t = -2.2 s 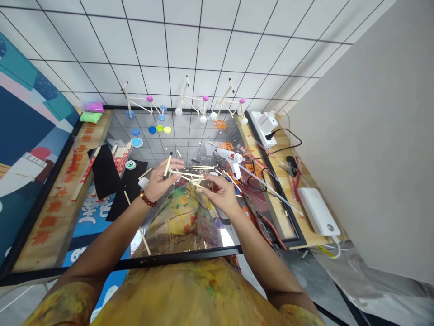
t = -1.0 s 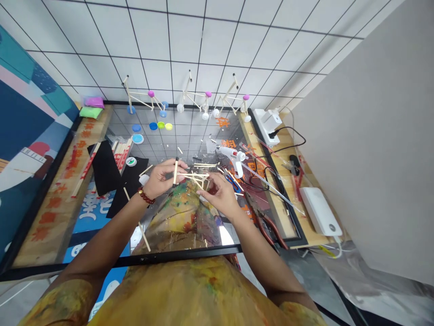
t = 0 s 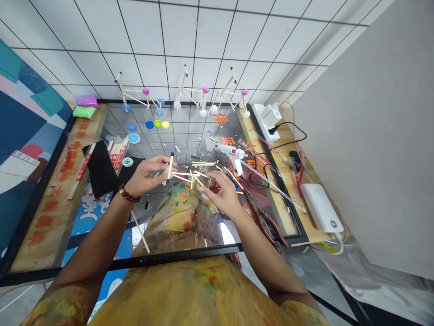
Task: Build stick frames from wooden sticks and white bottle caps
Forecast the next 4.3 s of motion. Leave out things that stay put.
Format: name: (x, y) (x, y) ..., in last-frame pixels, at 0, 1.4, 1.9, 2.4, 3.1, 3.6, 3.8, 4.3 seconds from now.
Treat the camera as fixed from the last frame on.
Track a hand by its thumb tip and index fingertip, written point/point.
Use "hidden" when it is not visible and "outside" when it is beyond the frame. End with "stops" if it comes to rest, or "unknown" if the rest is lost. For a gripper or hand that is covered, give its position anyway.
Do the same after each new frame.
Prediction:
wooden stick frame with white caps: (185, 176) (185, 171) (186, 173) (184, 173) (181, 172) (178, 169) stops
right hand: (201, 188)/(204, 177) (203, 185)/(205, 173) (198, 179)/(200, 168) (201, 179)/(198, 172) (198, 179)/(197, 173) (199, 178)/(197, 172) (203, 176)/(202, 168) (201, 180)/(200, 169)

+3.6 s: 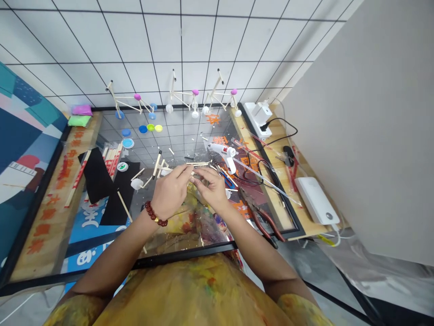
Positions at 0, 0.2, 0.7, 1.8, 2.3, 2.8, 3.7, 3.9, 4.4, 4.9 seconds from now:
left hand: (183, 178)/(194, 168) (183, 177)/(195, 170) (183, 178)/(195, 171) (171, 168)/(171, 155) (165, 164)/(167, 161) (160, 164)/(161, 161) (173, 183)/(184, 169) (175, 185)/(186, 167) (174, 180)/(180, 169) (171, 173)/(179, 167)
right hand: (191, 178)/(189, 172) (195, 176)/(193, 169) (194, 180)/(191, 169) (185, 179)/(185, 172) (185, 178)/(186, 170) (183, 174)/(183, 167) (182, 173)/(180, 168) (184, 172)/(182, 166) (184, 173)/(182, 167) (185, 176)/(184, 168)

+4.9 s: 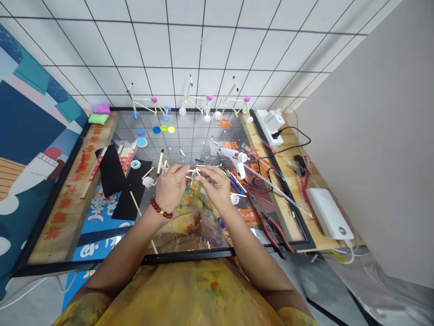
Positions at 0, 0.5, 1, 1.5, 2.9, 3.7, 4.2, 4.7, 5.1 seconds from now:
wooden stick frame with white caps: (186, 172) (184, 172) (173, 168) (171, 168) (171, 167) (188, 176) (186, 177) (187, 176) (188, 174)
left hand: (183, 173)/(191, 168) (187, 174)/(195, 171) (189, 175)/(195, 166) (192, 176)/(198, 170) (190, 175)/(197, 173) (185, 173)/(191, 176) (185, 178)/(192, 180) (186, 176)/(192, 179) (187, 173)/(192, 171)

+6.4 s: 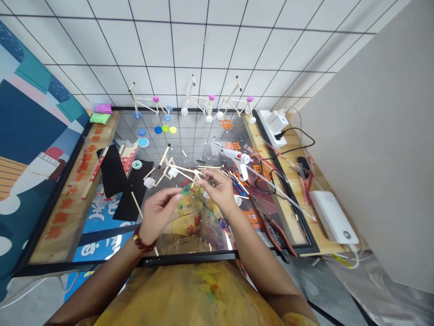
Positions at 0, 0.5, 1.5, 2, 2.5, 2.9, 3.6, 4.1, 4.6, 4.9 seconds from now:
wooden stick frame with white caps: (182, 171) (179, 172) (178, 169) (177, 171) (178, 169) (180, 166) (180, 162) (199, 171) (203, 170) (205, 172)
left hand: (179, 194)/(180, 189) (199, 178)/(199, 173) (187, 170)/(189, 172) (185, 171)/(188, 170) (187, 170)/(189, 173) (188, 167)/(189, 171) (195, 174)/(194, 179) (189, 179)/(189, 186) (190, 180)/(187, 168) (192, 184)/(188, 167)
right hand: (199, 180)/(200, 174) (197, 182)/(198, 176) (194, 185)/(196, 178) (194, 184)/(196, 177) (194, 185)/(196, 178) (195, 185)/(196, 180) (192, 185)/(190, 177) (205, 165)/(208, 151) (212, 165)/(211, 166) (215, 166)/(213, 168)

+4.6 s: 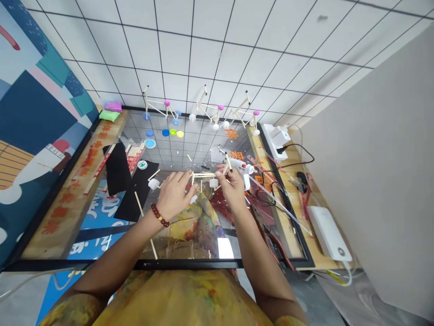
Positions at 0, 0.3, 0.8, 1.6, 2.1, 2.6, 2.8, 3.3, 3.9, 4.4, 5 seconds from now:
right hand: (218, 172)/(216, 172) (221, 173)/(218, 175) (220, 175)/(219, 178) (220, 175)/(218, 174) (222, 179)/(220, 170) (216, 193)/(217, 173) (215, 195)/(217, 170) (214, 194)/(218, 175) (214, 183)/(218, 177) (212, 181)/(216, 178) (209, 187)/(218, 170)

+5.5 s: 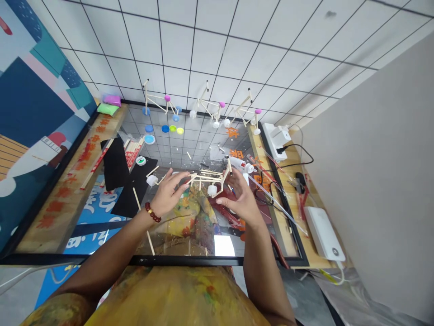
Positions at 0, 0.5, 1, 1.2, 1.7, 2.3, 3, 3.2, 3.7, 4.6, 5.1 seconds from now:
white hot glue gun: (243, 167) (243, 167) (275, 164) (284, 179) (277, 200) (242, 169) (225, 165) stops
right hand: (217, 199)/(230, 169) (234, 175)/(240, 174) (262, 171)/(262, 166) (270, 192)/(268, 182) (258, 201)/(262, 196) (233, 173)/(239, 171) (212, 177)/(212, 174) (213, 177)/(213, 175) (212, 177)/(211, 175) (232, 192)/(235, 179) (209, 192)/(210, 173)

